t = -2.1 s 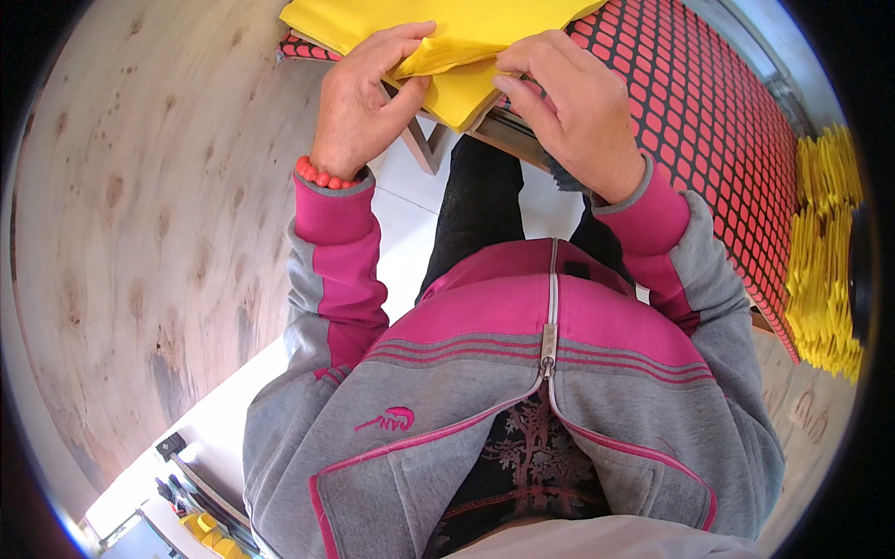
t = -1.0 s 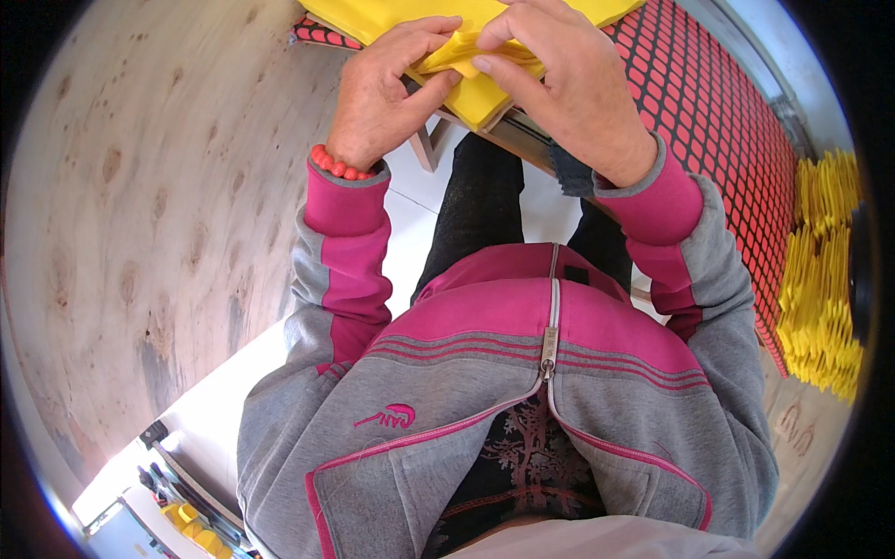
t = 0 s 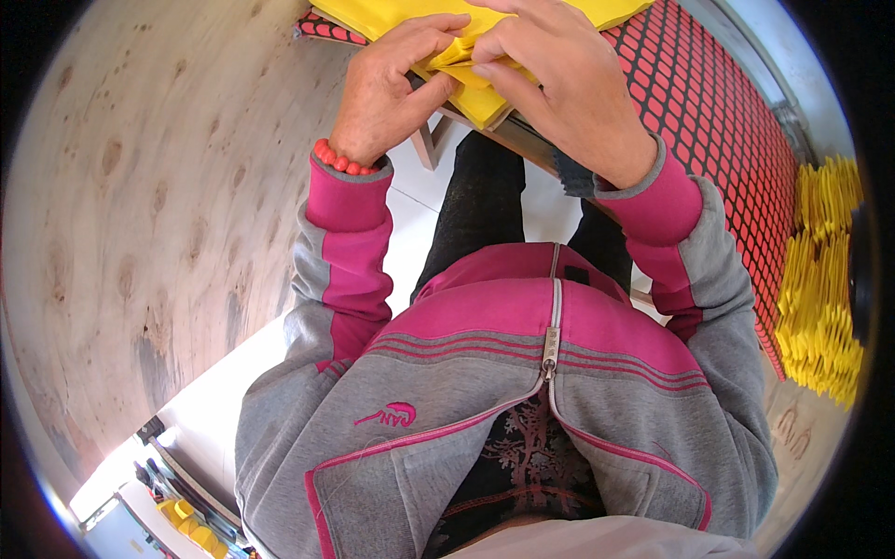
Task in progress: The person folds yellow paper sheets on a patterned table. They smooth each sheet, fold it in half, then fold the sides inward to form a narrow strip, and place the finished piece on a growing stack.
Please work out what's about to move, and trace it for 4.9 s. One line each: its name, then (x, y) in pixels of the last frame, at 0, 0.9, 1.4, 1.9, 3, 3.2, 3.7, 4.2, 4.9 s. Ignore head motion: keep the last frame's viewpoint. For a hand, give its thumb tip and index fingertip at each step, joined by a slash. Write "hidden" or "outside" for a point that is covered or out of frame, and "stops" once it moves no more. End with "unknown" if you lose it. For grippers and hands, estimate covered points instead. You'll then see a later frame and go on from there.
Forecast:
yellow paper sheets: (454, 6) outside outside outside (709, 142) (702, 136) (697, 137) (697, 141) (706, 143)
left hand: (441, 80)/(456, 45) (430, 14)/(434, 14) (447, 36)/(444, 22) (522, 90)/(507, 53) (719, 107)/(723, 84) (702, 110)/(704, 75) (704, 125)/(703, 75) (704, 126)/(703, 76) (703, 131)/(704, 89)
right hand: (490, 61)/(489, 47) (592, 21)/(549, 36) outside outside (756, 155)/(744, 145) (753, 152)/(742, 145) (756, 109)/(749, 115) (754, 109)/(754, 112) (763, 141)/(761, 147)

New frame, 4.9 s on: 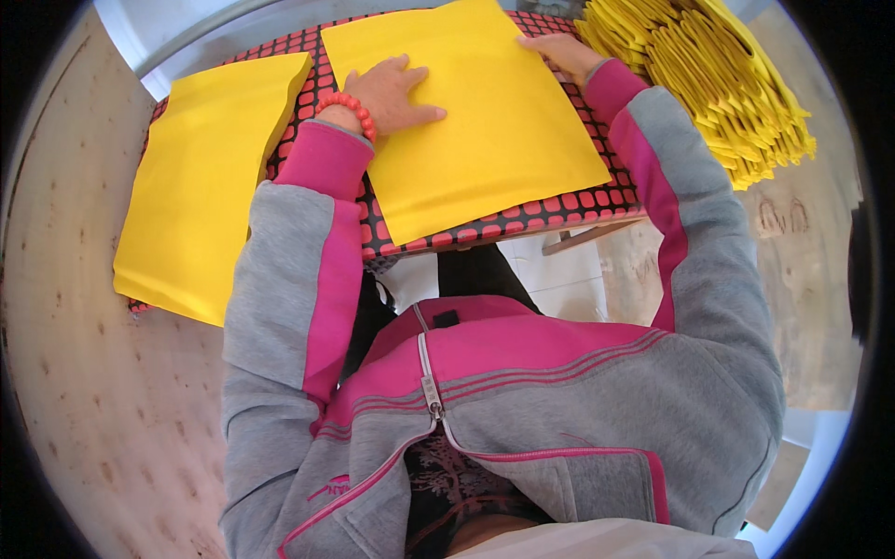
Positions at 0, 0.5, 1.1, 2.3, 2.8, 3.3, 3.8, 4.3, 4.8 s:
yellow paper sheets: (461, 112) (460, 116) (465, 117) (478, 111) (471, 106) (475, 107) (483, 120) (456, 82) (470, 124)
left hand: (438, 114)/(419, 71) (440, 118)/(419, 70) (441, 116)/(418, 70) (438, 110)/(411, 71) (431, 101)/(409, 71) (423, 92)/(402, 67) (405, 88)/(390, 60) (415, 97)/(389, 56) (472, 179)/(467, 170)
right hand: (514, 48)/(519, 54) (512, 64)/(517, 52) (530, 72)/(529, 69) (565, 36)/(557, 60) (527, 31)/(527, 42) (525, 40)/(531, 31) (536, 51)/(539, 55) (539, 61)/(525, 54) (542, 135)/(528, 128)

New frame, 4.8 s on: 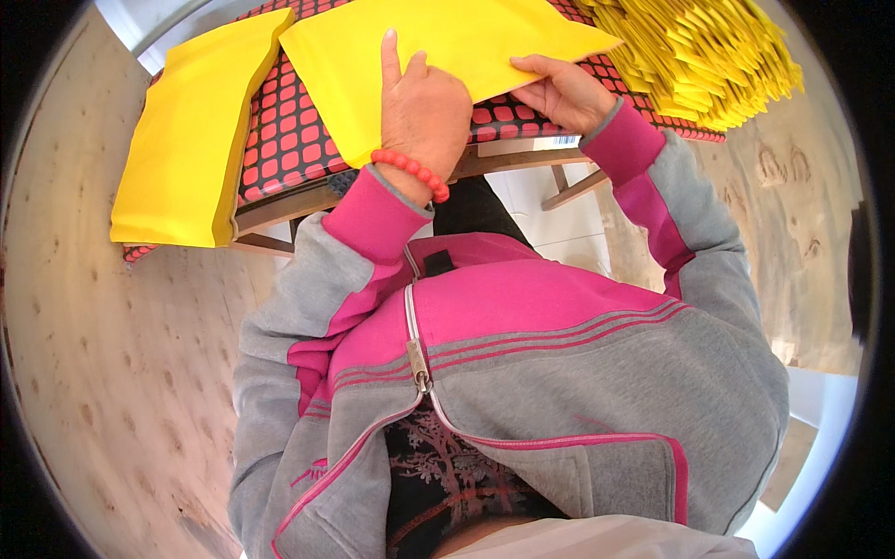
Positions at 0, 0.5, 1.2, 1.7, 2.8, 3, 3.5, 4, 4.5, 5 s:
yellow paper sheets: (441, 49) (460, 69) (446, 51) (437, 53) (430, 56) (425, 54) (423, 60) (443, 52) stops
left hand: (443, 94)/(439, 87) (412, 132)/(414, 137) (316, 122)/(320, 110) (300, 108)/(288, 127) (299, 114)/(280, 87) (300, 106)/(282, 73) (476, 135)/(457, 73) (462, 136)/(443, 80) (420, 140)/(392, 77) (347, 143)/(305, 97)
right hand: (514, 57)/(501, 54) (514, 143)/(507, 101) (586, 77)/(583, 79) (569, 57)/(569, 54) (564, 54)/(572, 34) (565, 53)/(572, 33) (566, 53)/(573, 35) (458, 128)/(461, 72) (484, 140)/(507, 78) (558, 110)/(588, 72)

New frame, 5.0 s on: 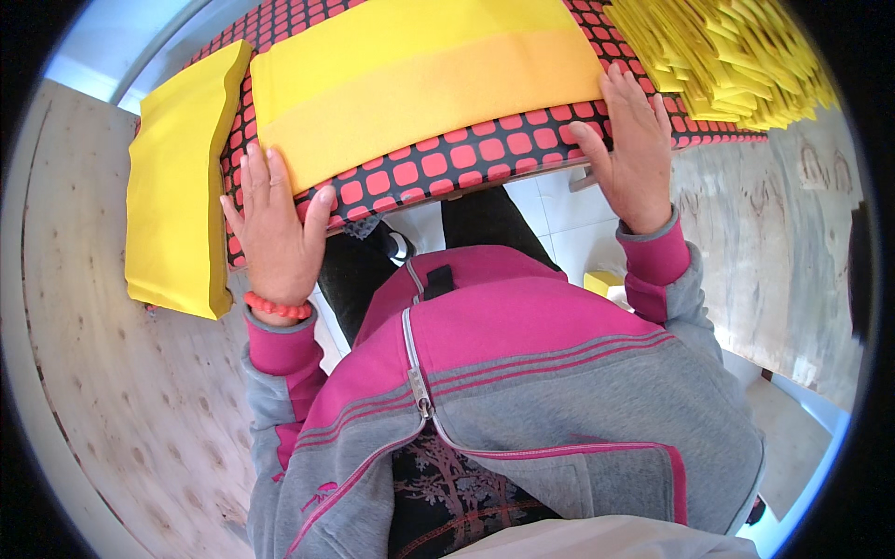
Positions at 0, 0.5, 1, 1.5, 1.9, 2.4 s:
yellow paper sheets: (422, 70) (423, 73) (400, 72) (403, 61) (451, 100) (424, 140)
left hand: (326, 189)/(273, 146) (376, 191)/(342, 128) (405, 156)/(393, 98) (364, 121)/(399, 90) (335, 145)/(338, 116) (403, 220)/(424, 193)
right hand: (567, 125)/(605, 72) (539, 142)/(555, 86) (523, 131)/(532, 69) (592, 90)/(564, 55) (552, 208)/(536, 187) (496, 289)/(469, 245)

